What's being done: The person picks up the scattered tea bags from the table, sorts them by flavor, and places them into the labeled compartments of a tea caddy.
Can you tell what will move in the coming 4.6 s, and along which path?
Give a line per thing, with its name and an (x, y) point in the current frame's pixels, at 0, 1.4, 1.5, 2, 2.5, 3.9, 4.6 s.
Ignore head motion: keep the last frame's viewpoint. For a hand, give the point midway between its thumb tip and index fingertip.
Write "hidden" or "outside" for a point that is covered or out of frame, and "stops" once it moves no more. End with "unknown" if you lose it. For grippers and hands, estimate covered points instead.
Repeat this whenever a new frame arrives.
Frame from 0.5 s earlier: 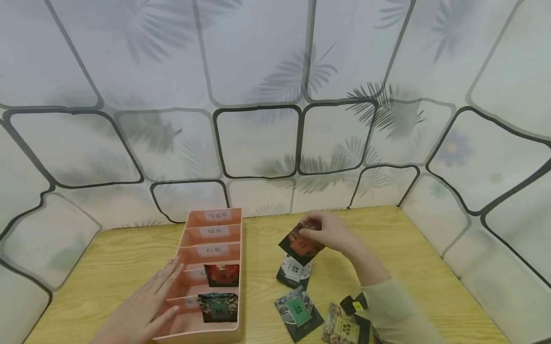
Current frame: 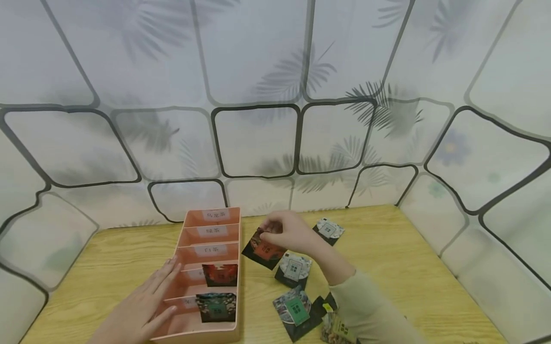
red and black tea bag: (264, 248) (208, 282) stops
right hand: (261, 235) (204, 273) (204, 275) (205, 273) (205, 268) (269, 230) (294, 239)

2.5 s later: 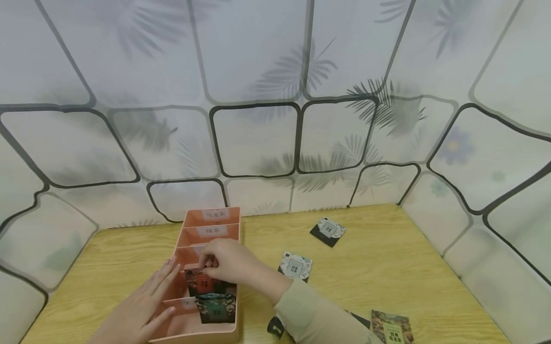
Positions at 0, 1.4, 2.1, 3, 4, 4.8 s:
right hand: (204, 269) (269, 231) (294, 240) (303, 257) (302, 267) (304, 261)

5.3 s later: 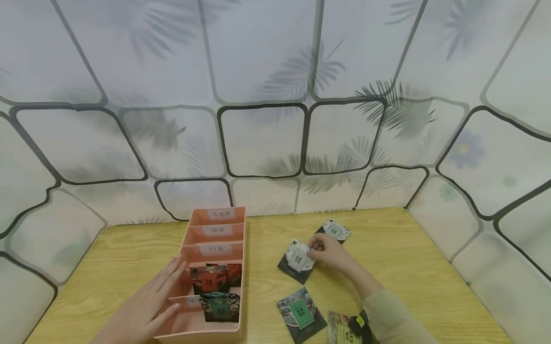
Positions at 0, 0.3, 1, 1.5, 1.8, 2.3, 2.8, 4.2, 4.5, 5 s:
white and black tea bag: (297, 261) (297, 253) (276, 237) (256, 230) (241, 233) (225, 238) (227, 248) (228, 255) stops
right hand: (307, 251) (304, 241) (282, 223) (261, 216) (246, 219) (231, 226) (229, 237) (232, 245) (234, 241) (251, 226)

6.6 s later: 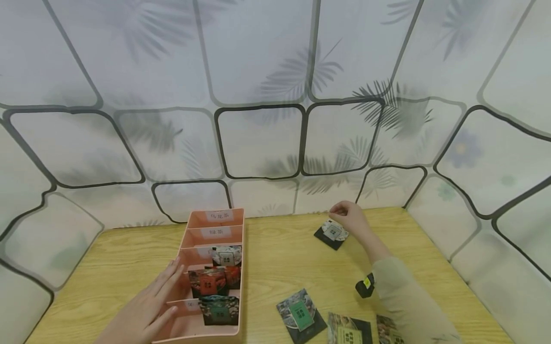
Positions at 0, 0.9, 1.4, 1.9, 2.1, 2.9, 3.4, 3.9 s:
right hand: (330, 214) (344, 226) (343, 228) (339, 230) (337, 231) (342, 230) (343, 225) (333, 219)

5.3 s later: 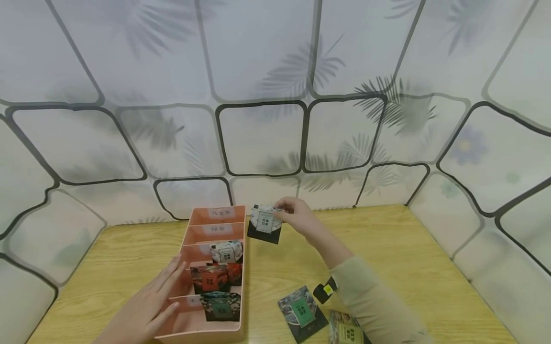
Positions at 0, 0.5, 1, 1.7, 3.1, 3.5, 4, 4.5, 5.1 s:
white and black tea bag: (265, 224) (241, 231) (227, 237) (225, 249) (225, 254) stops
right hand: (273, 211) (249, 219) (233, 226) (229, 238) (234, 229) (246, 230) (263, 238) (278, 252) (291, 271)

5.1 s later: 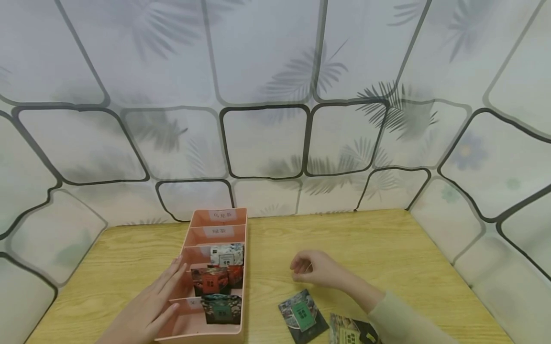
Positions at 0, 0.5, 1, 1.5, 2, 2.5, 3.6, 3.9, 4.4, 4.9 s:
green and black tea bag: (303, 316) (303, 316) (304, 316) (304, 316) (306, 314) (304, 302) (297, 280) (294, 271) (285, 256) (271, 235)
right hand: (292, 274) (297, 285) (300, 295) (301, 304) (303, 305) (301, 292) (297, 268) (295, 260) (287, 245) (273, 226)

